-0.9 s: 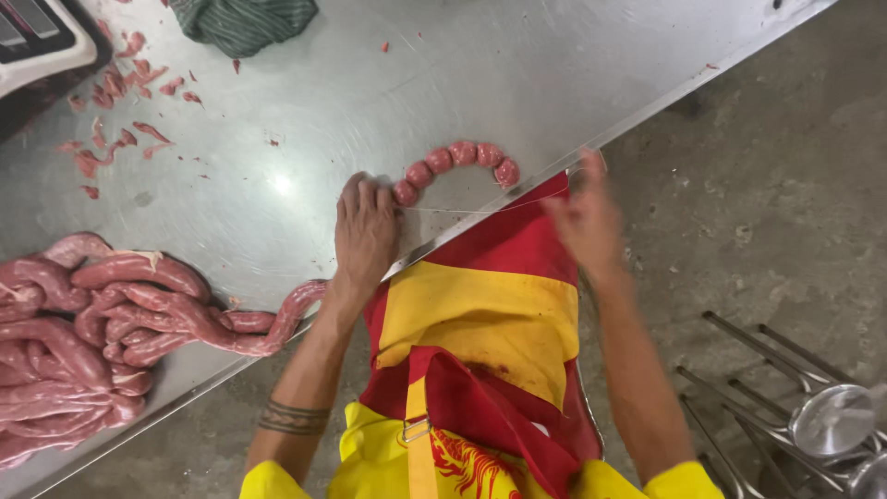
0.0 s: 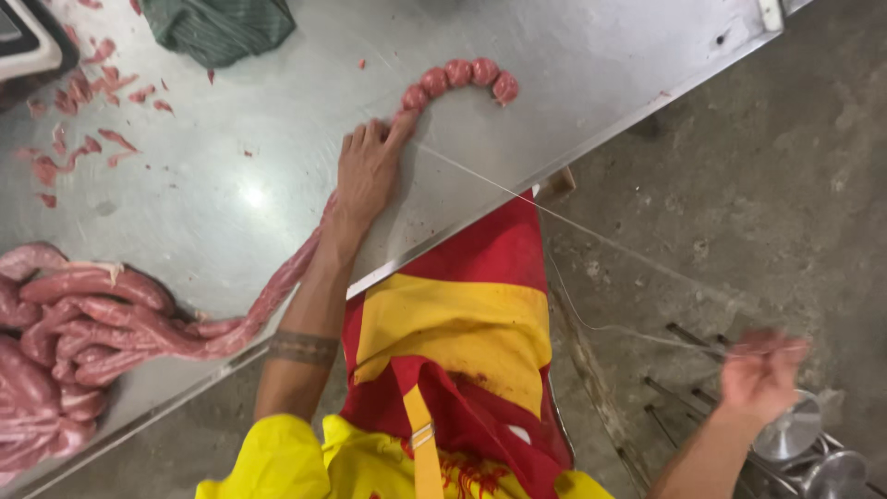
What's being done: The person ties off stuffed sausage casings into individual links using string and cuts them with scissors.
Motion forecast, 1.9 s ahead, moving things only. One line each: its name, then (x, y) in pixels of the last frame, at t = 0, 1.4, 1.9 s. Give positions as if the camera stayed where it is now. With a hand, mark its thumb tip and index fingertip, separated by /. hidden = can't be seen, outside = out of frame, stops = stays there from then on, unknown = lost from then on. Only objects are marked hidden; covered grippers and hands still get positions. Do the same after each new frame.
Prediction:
long pink sausage with tied links: (407, 114) (409, 171) (380, 151)
thin white string: (575, 226) (491, 165) (565, 279)
left hand: (392, 156)/(415, 128) (370, 140)/(382, 141) (403, 160)/(380, 140)
right hand: (774, 359)/(789, 342) (548, 103)/(574, 76) (652, 368)/(646, 339)

